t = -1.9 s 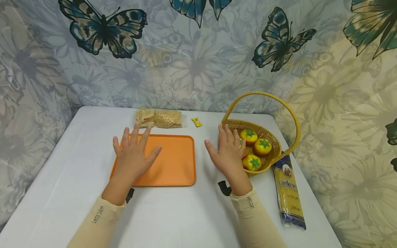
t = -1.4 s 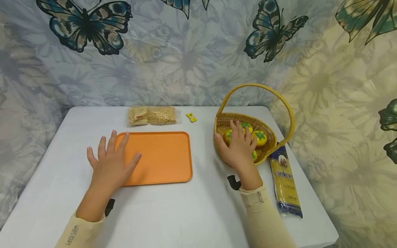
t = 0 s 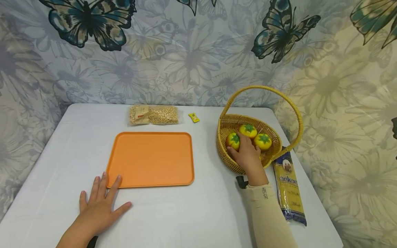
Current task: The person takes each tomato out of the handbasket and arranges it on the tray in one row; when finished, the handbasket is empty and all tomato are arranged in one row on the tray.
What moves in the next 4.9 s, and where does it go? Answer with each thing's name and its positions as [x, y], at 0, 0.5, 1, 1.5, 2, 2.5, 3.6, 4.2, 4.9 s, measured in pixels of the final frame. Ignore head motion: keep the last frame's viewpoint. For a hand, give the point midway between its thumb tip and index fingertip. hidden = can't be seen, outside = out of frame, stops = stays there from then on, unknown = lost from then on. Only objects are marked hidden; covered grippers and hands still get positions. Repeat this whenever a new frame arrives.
yellow-red tomato with green top: [234, 141] [217, 133] [184, 145] [184, 147] stops
yellow-red tomato with green top: [251, 160] [251, 160] [251, 160] [251, 160] [251, 160] hidden [244, 153] [240, 150] [208, 133]
right hand: [239, 140] [222, 133] [187, 145] [186, 148] [188, 146] [232, 137] [248, 149] [244, 146] [209, 129]

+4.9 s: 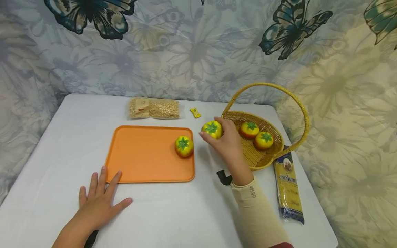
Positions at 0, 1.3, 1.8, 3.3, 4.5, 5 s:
yellow-red tomato with green top: [212, 130] [164, 145] stops
right hand: [213, 126] [165, 142] [169, 138] [259, 117] [254, 125] [256, 123]

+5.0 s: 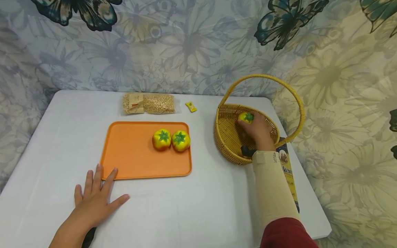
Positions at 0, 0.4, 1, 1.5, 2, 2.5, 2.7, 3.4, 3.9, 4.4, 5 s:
yellow-red tomato with green top: [246, 120] [241, 110] [149, 122] [137, 136] [135, 138] [135, 141] stops
yellow-red tomato with green top: [257, 136] [257, 136] [257, 136] [257, 136] [257, 136] [257, 136] [257, 136] [257, 136] [255, 130] [248, 127] [240, 128]
right hand: [252, 116] [244, 105] [152, 118] [139, 135] [139, 137] [159, 123] [185, 113] [261, 117] [261, 124] [254, 126] [247, 123]

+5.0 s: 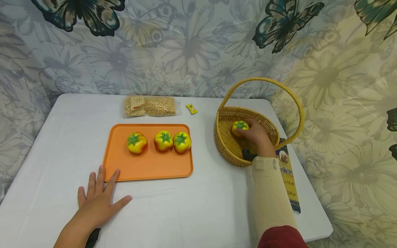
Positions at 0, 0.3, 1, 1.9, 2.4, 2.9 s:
yellow-red tomato with green top: [240, 129] [240, 123] [165, 119] [111, 143] [113, 142] [116, 143]
right hand: [247, 124] [245, 118] [168, 114] [115, 140] [117, 137] [166, 110]

